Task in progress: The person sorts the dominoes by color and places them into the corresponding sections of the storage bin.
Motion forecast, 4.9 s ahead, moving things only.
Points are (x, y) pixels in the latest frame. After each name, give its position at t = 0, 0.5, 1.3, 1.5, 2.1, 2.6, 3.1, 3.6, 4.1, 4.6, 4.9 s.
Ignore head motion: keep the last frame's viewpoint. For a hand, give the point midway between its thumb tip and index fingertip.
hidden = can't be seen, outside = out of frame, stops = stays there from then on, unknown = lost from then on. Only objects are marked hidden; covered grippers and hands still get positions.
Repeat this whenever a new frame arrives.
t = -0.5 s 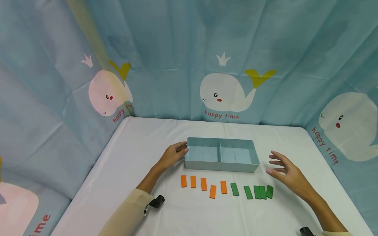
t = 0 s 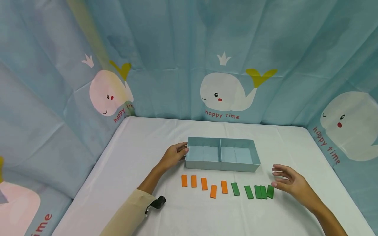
green domino: (270, 191) (270, 191) (270, 191) (271, 191) (270, 187) (263, 179) (254, 171) (246, 163) (236, 159) (228, 156) (224, 154)
right hand: (271, 175) (269, 185) (268, 192) (268, 192) (268, 187) (260, 179) (253, 171) (244, 164) (234, 159) (226, 157) (221, 155)

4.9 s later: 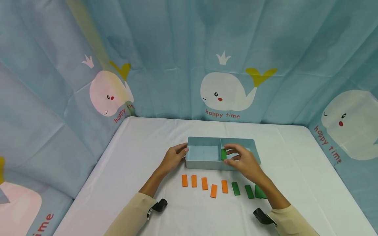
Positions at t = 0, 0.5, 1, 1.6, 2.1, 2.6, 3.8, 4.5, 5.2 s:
green domino: (224, 154) (216, 153) (208, 151) (202, 148) (199, 147) (197, 148) (191, 151) stops
right hand: (221, 155) (212, 153) (204, 151) (198, 147) (195, 147) (192, 148) (190, 149) (196, 149) (207, 153)

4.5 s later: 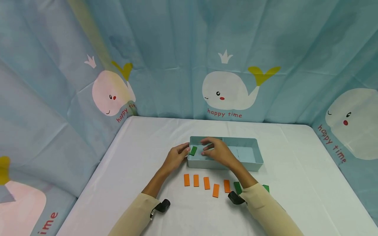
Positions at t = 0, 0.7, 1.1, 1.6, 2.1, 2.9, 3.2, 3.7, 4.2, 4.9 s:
right hand: (198, 149) (209, 153) (218, 159) (228, 165) (239, 169) (256, 175) (259, 179) (264, 184) (263, 190) (264, 191)

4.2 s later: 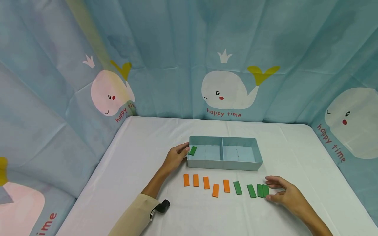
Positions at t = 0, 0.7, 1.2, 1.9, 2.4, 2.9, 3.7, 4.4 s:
green domino: (266, 191) (266, 190) (266, 189) (263, 186) (255, 181) (247, 175) (235, 165) (227, 158)
right hand: (263, 190) (263, 191) (263, 189) (260, 186) (252, 180) (245, 174) (233, 165) (224, 158)

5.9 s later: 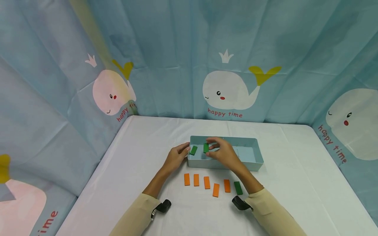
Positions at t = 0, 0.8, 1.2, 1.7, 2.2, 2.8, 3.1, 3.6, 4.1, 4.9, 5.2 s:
green domino: (206, 148) (201, 148) (200, 148) (198, 151) stops
right hand: (202, 147) (196, 147) (195, 148) (195, 149) (194, 149) (196, 146) (198, 146) (205, 149) (215, 155) (230, 165) (238, 169)

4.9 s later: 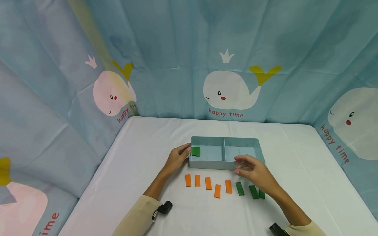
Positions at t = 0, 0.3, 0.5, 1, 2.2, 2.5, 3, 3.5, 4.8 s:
green domino: (262, 193) (262, 193) (262, 193) (262, 193) (262, 191) (262, 190) (261, 188) (254, 182) (235, 167)
right hand: (232, 166) (240, 170) (245, 172) (254, 179) (258, 192) (259, 191) (257, 188) (252, 182) (232, 167)

